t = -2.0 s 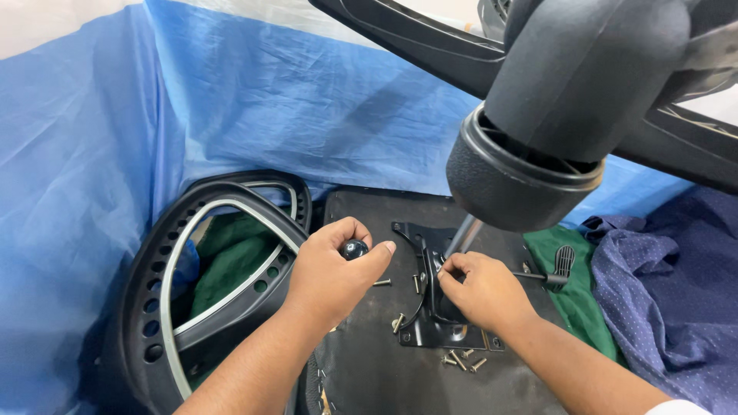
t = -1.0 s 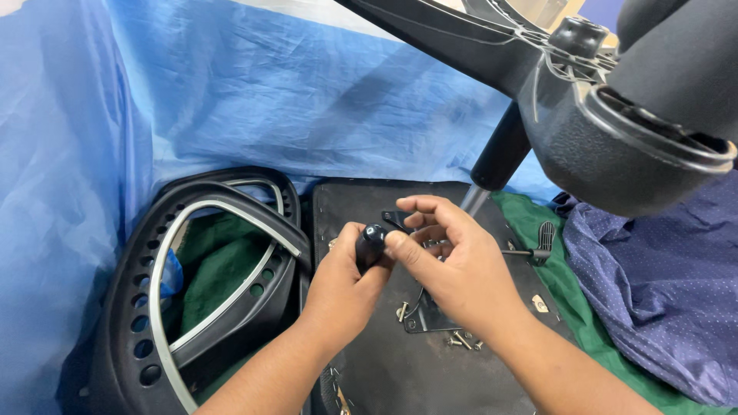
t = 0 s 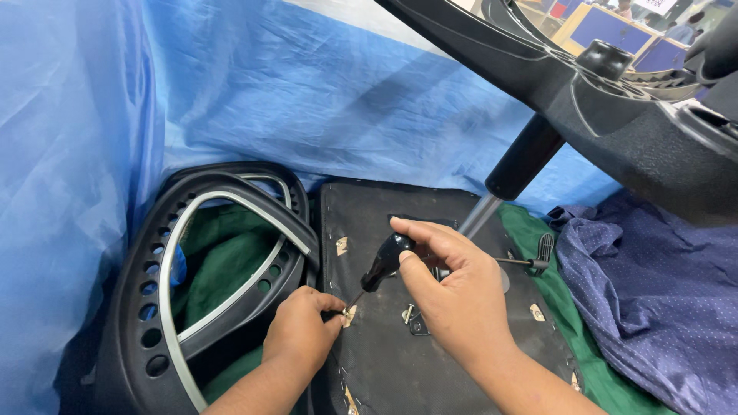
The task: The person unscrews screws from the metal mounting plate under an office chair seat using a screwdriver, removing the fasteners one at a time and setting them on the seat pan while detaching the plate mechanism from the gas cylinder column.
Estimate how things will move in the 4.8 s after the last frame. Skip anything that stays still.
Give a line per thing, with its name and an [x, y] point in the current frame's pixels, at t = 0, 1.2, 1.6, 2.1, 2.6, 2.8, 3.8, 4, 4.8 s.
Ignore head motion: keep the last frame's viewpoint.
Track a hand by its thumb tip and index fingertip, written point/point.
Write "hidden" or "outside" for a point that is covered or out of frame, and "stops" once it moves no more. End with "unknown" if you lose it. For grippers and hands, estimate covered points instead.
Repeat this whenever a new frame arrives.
right hand: [404, 257]/[395, 222] [391, 265]/[387, 244] [405, 268]/[393, 236] [397, 261]/[402, 218] [376, 259]/[382, 233] [391, 257]/[393, 221] [381, 259]/[390, 230] [388, 259]/[393, 227] [396, 260]/[399, 223]

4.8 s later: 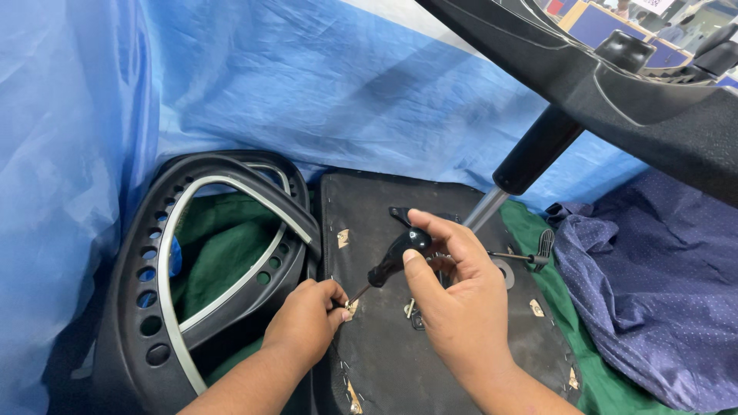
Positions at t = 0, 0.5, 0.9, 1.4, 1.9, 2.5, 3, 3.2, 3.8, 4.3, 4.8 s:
right hand: [408, 254]/[411, 216] [402, 261]/[416, 223] [404, 258]/[411, 225] [411, 258]/[408, 226] [420, 251]/[416, 219] [422, 248]/[415, 217] [414, 254]/[415, 218] [420, 253]/[415, 219] [429, 249]/[413, 219] stops

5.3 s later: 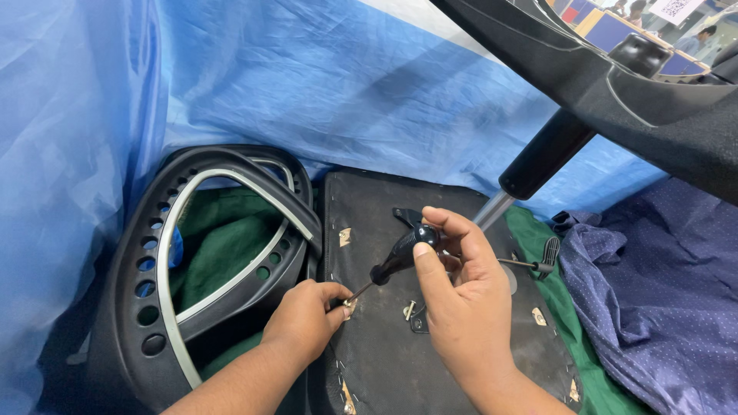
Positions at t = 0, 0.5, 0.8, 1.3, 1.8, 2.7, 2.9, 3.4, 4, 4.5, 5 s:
black-handled screwdriver: [389, 265] [387, 268] [389, 264] [388, 262] [388, 261] [388, 267] [388, 262] [389, 263] [390, 266] [407, 247] [397, 244]
left hand: [350, 313]/[350, 301] [350, 313]/[350, 303] [349, 313]/[349, 303] [350, 314]/[343, 308] [350, 313]/[342, 310] [350, 314]/[342, 310] [350, 314]/[342, 311] [350, 313]/[342, 312] [352, 312]/[344, 291] [423, 260]/[415, 194] [428, 236]/[418, 211]
right hand: [421, 253]/[425, 218] [414, 252]/[422, 220] [424, 250]/[423, 215] [425, 249]/[421, 218] [426, 247]/[420, 215] [408, 250]/[415, 223] [421, 245]/[421, 207] [424, 250]/[428, 214] [412, 254]/[417, 225] [426, 263]/[429, 215] [431, 304]/[444, 256]

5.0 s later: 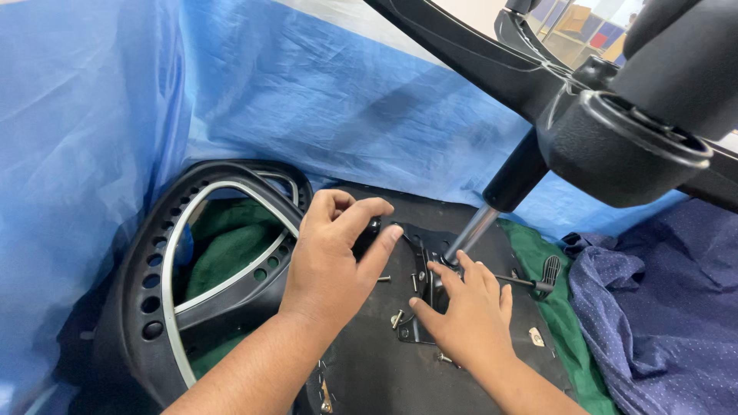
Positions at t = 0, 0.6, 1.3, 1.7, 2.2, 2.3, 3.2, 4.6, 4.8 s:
black-handled screwdriver: [366, 239] [365, 230] [393, 244] [393, 246] [392, 248] [388, 251] [373, 217] [368, 217] [369, 222]
left hand: [394, 232]/[386, 209] [398, 224]/[363, 198] [425, 227]/[410, 208] [401, 248]/[396, 202] [420, 258]/[402, 203] [415, 263]/[398, 211] [377, 223]/[393, 198] [377, 221]/[388, 197] [393, 232]/[378, 207]
right hand: [416, 306]/[433, 262] [448, 316]/[423, 282] [455, 326]/[422, 287] [455, 322]/[423, 286] [451, 320]/[422, 284] [450, 322]/[422, 283] [442, 314]/[428, 280] stops

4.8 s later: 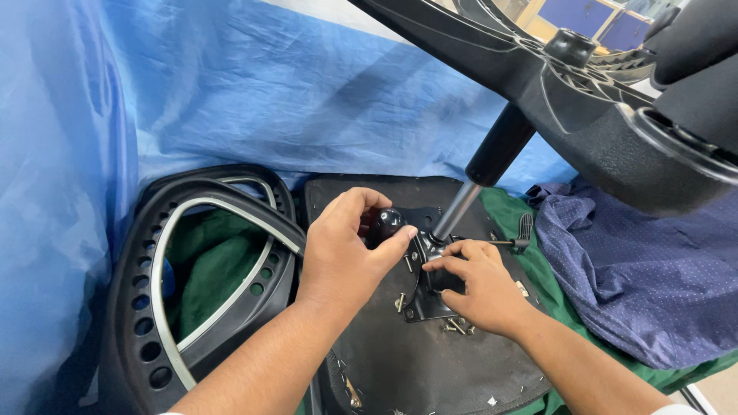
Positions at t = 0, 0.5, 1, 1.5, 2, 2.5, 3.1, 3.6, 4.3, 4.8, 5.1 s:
black-handled screwdriver: [378, 227] [383, 235] [368, 217] [366, 227] [366, 236] [370, 244] [429, 238] [457, 270] [466, 281] [462, 284] [439, 292]
silver screw: hidden hidden hidden hidden [349, 308] [349, 308] hidden hidden [388, 293] [397, 291] [397, 291]
left hand: [405, 234]/[384, 210] [420, 226]/[408, 215] [379, 217]/[374, 188] [404, 219]/[379, 212] [371, 203]/[387, 202] [409, 232]/[379, 219] [449, 254]/[430, 217] [353, 324]/[359, 306] [383, 301]/[386, 288] [376, 396]/[384, 327] [359, 412]/[359, 379]
right hand: [447, 295]/[426, 266] [448, 296]/[426, 267] [446, 295]/[424, 266] [446, 293]/[423, 265] [447, 293]/[426, 265] [446, 293]/[425, 264] [407, 255]/[410, 226] [437, 267]/[452, 249] [445, 278]/[461, 255] [440, 279]/[455, 257] [423, 285]/[436, 259]

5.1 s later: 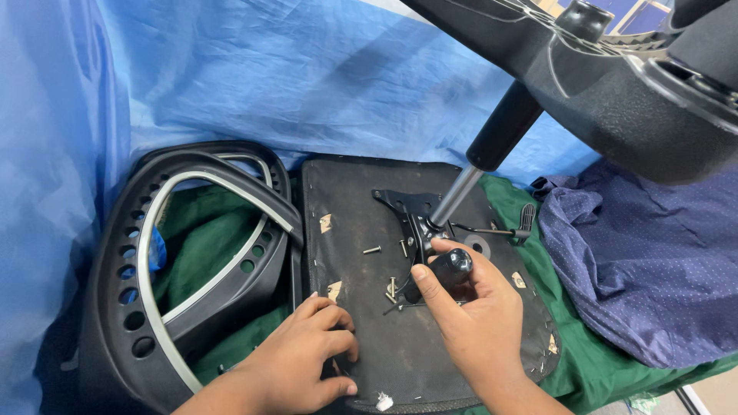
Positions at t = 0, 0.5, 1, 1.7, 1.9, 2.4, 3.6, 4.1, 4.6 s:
black-handled screwdriver: [434, 279] [403, 313] [403, 317] [393, 329] [392, 328] [392, 327] [359, 335] [364, 336] [371, 344]
left hand: [346, 397]/[349, 365] [343, 389]/[341, 380] [345, 381]/[342, 369] [340, 381]/[348, 367] [338, 382]/[345, 368] [341, 379]/[345, 367] [324, 374]/[328, 366] [330, 382]/[338, 370] [340, 385]/[346, 372]
right hand: [418, 271]/[432, 246] [399, 309]/[409, 268] [400, 312]/[408, 274] [392, 326]/[396, 284] [391, 326]/[396, 283] [391, 322]/[400, 284] [369, 328]/[377, 287] [371, 324]/[373, 285] [375, 331]/[373, 294]

